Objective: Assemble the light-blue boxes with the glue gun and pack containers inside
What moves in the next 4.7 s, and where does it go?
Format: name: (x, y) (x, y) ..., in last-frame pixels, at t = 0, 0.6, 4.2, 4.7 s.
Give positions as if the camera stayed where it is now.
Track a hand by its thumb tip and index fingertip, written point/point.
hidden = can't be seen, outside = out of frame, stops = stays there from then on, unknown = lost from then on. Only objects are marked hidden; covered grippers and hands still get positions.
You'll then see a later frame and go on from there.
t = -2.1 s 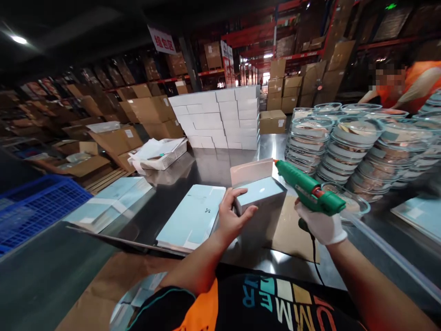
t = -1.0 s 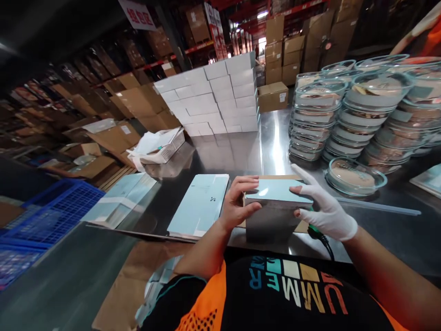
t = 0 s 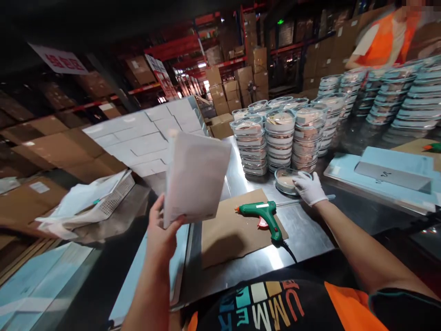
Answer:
light-blue box: (196, 178) (227, 212) (223, 224) (218, 231)
round clear container: (289, 181) (260, 195) hidden hidden
left hand: (184, 216)/(162, 196) (218, 235)/(203, 220) (212, 226)/(209, 216) (213, 240)/(198, 224)
right hand: (291, 179)/(295, 185) (268, 179)/(276, 189) (245, 196)/(242, 190) (238, 229)/(238, 212)

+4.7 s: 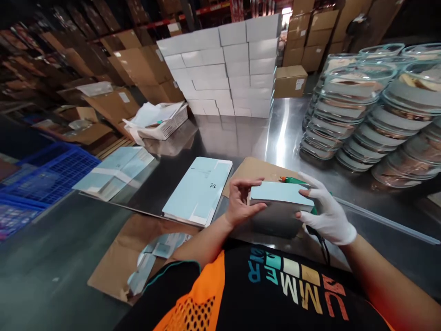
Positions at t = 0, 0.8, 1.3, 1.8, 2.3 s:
green hot glue gun: (298, 184) (298, 184) (311, 191) (316, 192) (313, 190)
light-blue box: (279, 204) (279, 205) (220, 135) stops
brown cardboard sheet: (262, 179) (262, 179) (262, 179) (281, 192) (288, 201)
left hand: (265, 207)/(253, 184) (265, 227)/(257, 190) (216, 130)/(212, 133) (258, 213)/(260, 185) (251, 154)/(243, 143)
right hand: (293, 211)/(299, 193) (305, 207)/(320, 176) (311, 212)/(320, 200) (320, 214)/(327, 195) (317, 210)/(326, 197)

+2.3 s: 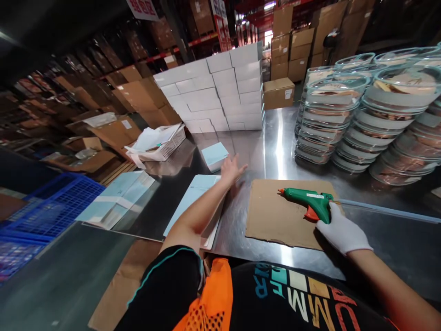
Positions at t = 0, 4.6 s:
green hot glue gun: (310, 200) (366, 234)
light-blue box: (195, 198) (280, 196)
left hand: (246, 168)/(238, 158) (280, 219)/(257, 193)
right hand: (319, 219)/(326, 203) (394, 236)/(361, 192)

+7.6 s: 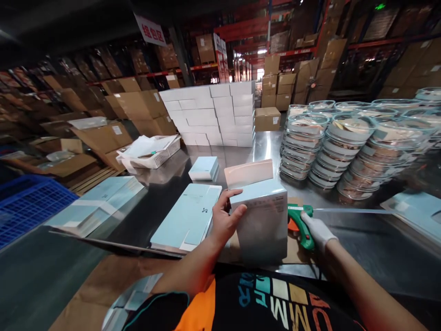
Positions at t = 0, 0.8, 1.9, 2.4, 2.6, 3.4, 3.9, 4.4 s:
green hot glue gun: (288, 207) (293, 215) stops
light-blue box: (260, 216) (264, 221) (231, 161) (229, 173) (242, 179) (274, 218) (262, 209) (252, 214)
round clear container: (305, 126) (305, 126) (304, 127) (308, 133) (310, 132) (274, 204) hidden hidden
left hand: (246, 204)/(241, 193) (256, 224)/(255, 205) (223, 182)/(212, 171) (225, 196)/(214, 186) (234, 202)/(223, 190) (261, 242)/(255, 219) (249, 223)/(246, 205) (246, 221)/(239, 207)

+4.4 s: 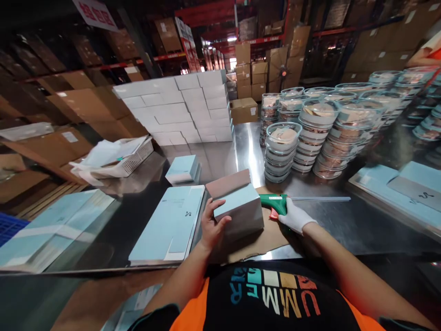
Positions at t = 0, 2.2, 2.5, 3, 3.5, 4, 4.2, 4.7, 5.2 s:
green hot glue gun: (274, 203) (281, 188) (276, 203) (271, 198) stops
light-blue box: (236, 208) (237, 212) (239, 213) (241, 214) (239, 218) (247, 216) (227, 180) (204, 167) (204, 167)
light-blue box: (169, 222) (169, 222) (169, 222) (169, 222) (169, 222) (169, 222) (169, 222) (169, 222) (182, 216)
left hand: (230, 217)/(223, 203) (223, 204)/(222, 198) (221, 204)/(221, 197) (228, 215)/(219, 200) (227, 225)/(232, 217) (238, 235)/(223, 200) (218, 183)/(212, 181) (199, 168)/(198, 167) (179, 204)/(164, 196)
right hand: (277, 215)/(281, 203) (277, 192)/(270, 200) (279, 195)/(282, 203) (250, 212)/(249, 197) (253, 217)/(241, 214) (255, 213)/(260, 190) (286, 194)/(282, 193) (308, 202)/(307, 205) (307, 201)/(306, 199)

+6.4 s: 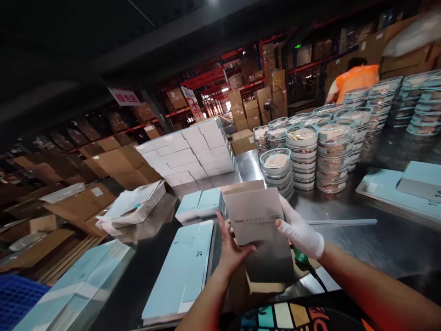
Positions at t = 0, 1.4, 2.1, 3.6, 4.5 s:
green hot glue gun: (301, 257) (294, 205) (285, 201) hidden (281, 228)
light-blue box: (258, 230) (214, 250) (223, 248) (238, 244) (209, 202)
round clear container: (276, 161) (276, 161) (276, 161) (276, 161) (266, 146)
left hand: (255, 243)/(221, 212) (226, 235)/(216, 224) (232, 238)/(220, 225) (228, 245)/(234, 238) (224, 234)/(208, 217)
right hand: (275, 227)/(256, 200) (282, 225)/(283, 217) (278, 213)/(281, 215) (260, 236)/(247, 235) (268, 137)/(272, 144)

